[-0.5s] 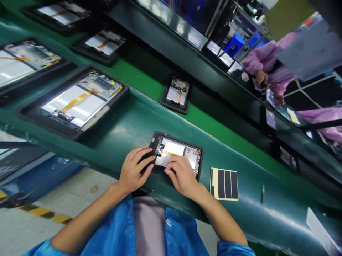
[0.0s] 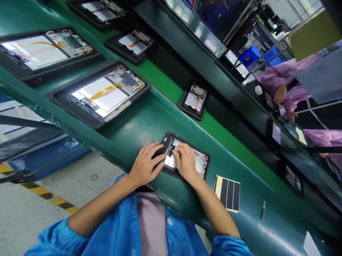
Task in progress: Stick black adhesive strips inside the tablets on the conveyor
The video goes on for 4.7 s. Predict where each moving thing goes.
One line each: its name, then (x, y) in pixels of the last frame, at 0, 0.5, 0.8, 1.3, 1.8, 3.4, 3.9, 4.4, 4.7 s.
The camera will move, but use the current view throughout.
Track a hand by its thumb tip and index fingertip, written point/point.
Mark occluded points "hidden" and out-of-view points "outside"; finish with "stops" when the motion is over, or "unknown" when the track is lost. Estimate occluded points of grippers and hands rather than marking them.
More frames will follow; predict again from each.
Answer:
open tablet in black tray: (184, 158) (185, 157) (185, 157) (184, 159) (185, 161) (268, 152) stops
open tablet in black tray: (194, 100) (194, 100) (194, 100) (194, 100) (206, 108) (172, 128) (196, 175) stops
left hand: (161, 162)/(167, 156) (167, 165)/(173, 154) (168, 163)/(173, 152) (169, 138)/(170, 132) (206, 127)/(208, 120) (155, 128)/(164, 120) (168, 158)/(175, 152) (175, 165)/(175, 167) (178, 162)/(176, 166)
right hand: (175, 151)/(173, 153) (177, 147)/(175, 149) (181, 145)/(178, 147) (194, 173)/(195, 168) (185, 181)/(183, 172) (213, 174)/(229, 165) (188, 176)/(191, 166) (186, 170)/(189, 159) (184, 171)/(188, 161)

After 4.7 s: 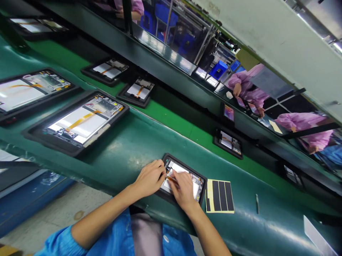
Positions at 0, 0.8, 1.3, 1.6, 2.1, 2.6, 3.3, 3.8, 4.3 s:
left hand: (164, 173)/(164, 178) (165, 172)/(165, 173) (162, 173)/(163, 174) (163, 183)/(168, 175) (163, 187)/(168, 176) stops
right hand: (171, 181)/(172, 169) (174, 180)/(175, 171) (174, 180)/(171, 172) (175, 182)/(171, 172) (175, 182)/(171, 173) (174, 180)/(171, 171) (171, 186)/(169, 173) stops

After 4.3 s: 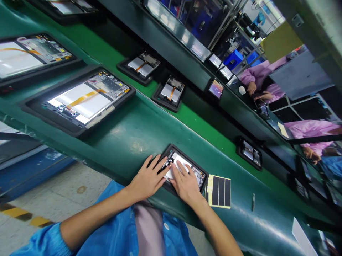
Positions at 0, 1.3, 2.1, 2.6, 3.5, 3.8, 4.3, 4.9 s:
open tablet in black tray: (182, 172) (182, 172) (182, 172) (182, 172) (182, 175) (182, 174) (198, 171) (257, 151)
open tablet in black tray: (170, 92) (170, 92) (170, 92) (170, 92) (170, 92) (197, 108) (201, 107) (180, 129)
left hand: (166, 178)/(171, 167) (165, 177)/(171, 166) (161, 175)/(167, 168) (164, 178)/(170, 166) (181, 153)/(181, 148) (194, 130)/(195, 123) (195, 122)/(197, 116) (154, 139)/(156, 141)
right hand: (171, 179)/(170, 165) (176, 165)/(178, 151) (173, 163)/(172, 165) (173, 163)/(172, 165) (176, 198)/(177, 190) (177, 196)/(175, 193) (194, 185)/(192, 183) (214, 163)/(215, 158)

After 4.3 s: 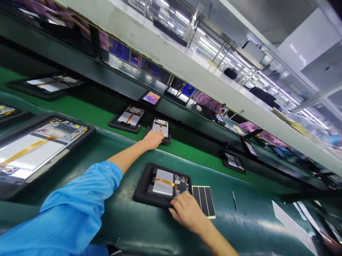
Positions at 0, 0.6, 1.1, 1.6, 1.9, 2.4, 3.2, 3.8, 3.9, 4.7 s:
open tablet in black tray: (164, 186) (203, 153) stops
open tablet in black tray: (160, 129) (142, 153) (118, 167) (138, 178) (150, 185) stops
left hand: (163, 143)/(163, 137) (120, 171)/(124, 172) (78, 179)/(72, 170) (107, 187)/(113, 169) (125, 190)/(131, 176) (138, 184)/(137, 182) (130, 197)/(141, 186) stops
right hand: (171, 205)/(170, 205) (189, 176)/(189, 170) (150, 177)/(148, 167) (158, 195)/(160, 194) (157, 198)/(157, 197) (145, 191)/(143, 186) (144, 199)/(142, 188) (144, 198)/(140, 190) (144, 198)/(141, 190) (144, 196)/(139, 187)

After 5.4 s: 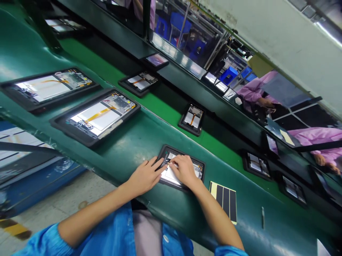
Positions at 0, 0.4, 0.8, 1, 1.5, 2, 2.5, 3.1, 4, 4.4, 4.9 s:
small black adhesive strip: hidden hidden (210, 207) (210, 207) (211, 206) (228, 216) (218, 206) (166, 174) (169, 157) (169, 157) hidden
left hand: (159, 173)/(167, 166) (159, 174)/(167, 167) (182, 199)/(189, 189) (198, 222)/(206, 209) (201, 219)/(206, 206) (202, 219)/(206, 208) (198, 200)/(207, 191) (152, 165)/(158, 162) (156, 169)/(162, 166) (161, 175)/(169, 166) (162, 175)/(170, 165)
right hand: (169, 164)/(170, 164) (184, 163)/(183, 165) (224, 192)/(221, 195) (214, 202)/(210, 200) (213, 200)/(212, 204) (234, 218)/(230, 219) (229, 210)/(226, 213) (168, 174)/(168, 177) (173, 158)/(172, 161) (173, 158)/(172, 160) (182, 157)/(181, 160)

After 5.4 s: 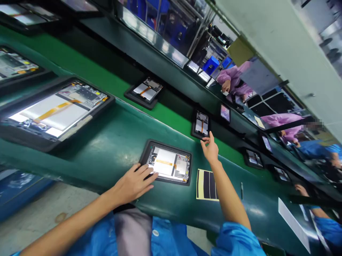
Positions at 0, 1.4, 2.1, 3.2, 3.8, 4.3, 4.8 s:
open tablet in black tray: (166, 163) (190, 120) stops
open tablet in black tray: (201, 124) (201, 158) (167, 164) (165, 167) stops
left hand: (152, 182)/(157, 176) (176, 147)/(176, 143) (152, 152)/(153, 142) (143, 166)/(148, 162) (144, 174)/(151, 164) stops
right hand: (202, 142)/(208, 132) (191, 172)/(208, 160) (178, 174)/(190, 158) (152, 177)/(152, 161) stops

